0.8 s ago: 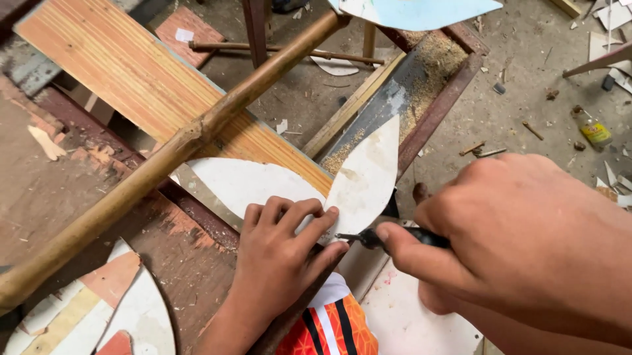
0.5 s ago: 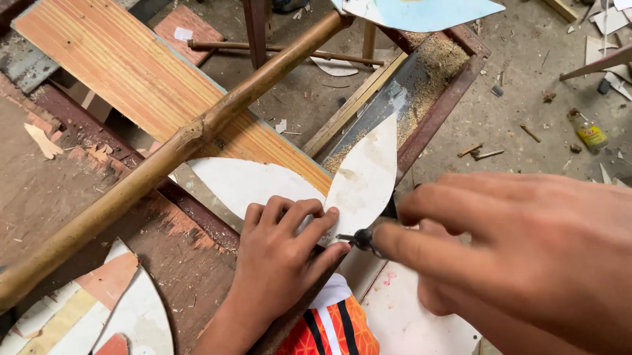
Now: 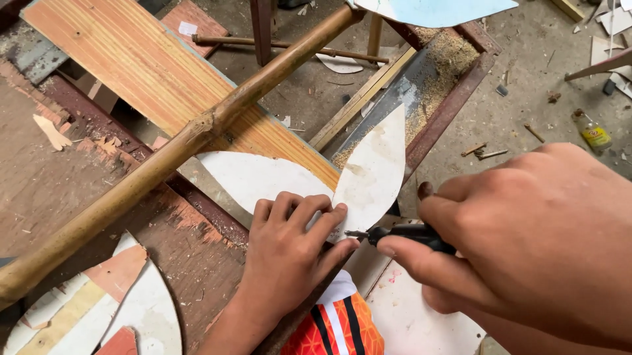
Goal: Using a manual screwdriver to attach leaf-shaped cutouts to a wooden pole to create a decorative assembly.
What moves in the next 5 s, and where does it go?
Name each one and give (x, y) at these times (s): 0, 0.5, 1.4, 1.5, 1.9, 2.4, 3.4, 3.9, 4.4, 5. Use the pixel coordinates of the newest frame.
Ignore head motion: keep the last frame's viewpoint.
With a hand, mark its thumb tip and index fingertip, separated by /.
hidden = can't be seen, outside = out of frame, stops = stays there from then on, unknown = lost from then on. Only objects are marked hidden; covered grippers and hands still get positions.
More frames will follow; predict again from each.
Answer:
black-handled screwdriver: (400, 234) (385, 244) (411, 238) (414, 234) (385, 235) (417, 235) (411, 237) (396, 236) (418, 232) (415, 249)
left hand: (356, 238)/(340, 213) (357, 239)/(340, 212) (360, 239)/(356, 222) stops
right hand: (393, 257)/(464, 239) (413, 254)/(411, 241) (397, 262)/(465, 234) (401, 253)/(486, 247) (408, 261)/(428, 215) (413, 256)/(442, 228) (425, 276)/(448, 235) (443, 259)/(409, 226) (434, 260)/(423, 220) (406, 275)/(407, 227)

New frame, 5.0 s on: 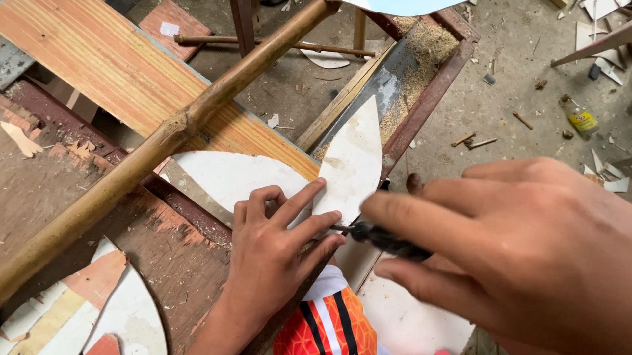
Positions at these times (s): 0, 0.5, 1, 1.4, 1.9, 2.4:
black-handled screwdriver: (387, 241) (383, 239) (394, 236) (376, 234) (387, 237) (387, 246)
right hand: (379, 267)/(379, 219) (393, 241)/(457, 271) (389, 268)/(448, 233) (421, 261)/(390, 225) (403, 269)/(423, 233) (431, 276)/(383, 263)

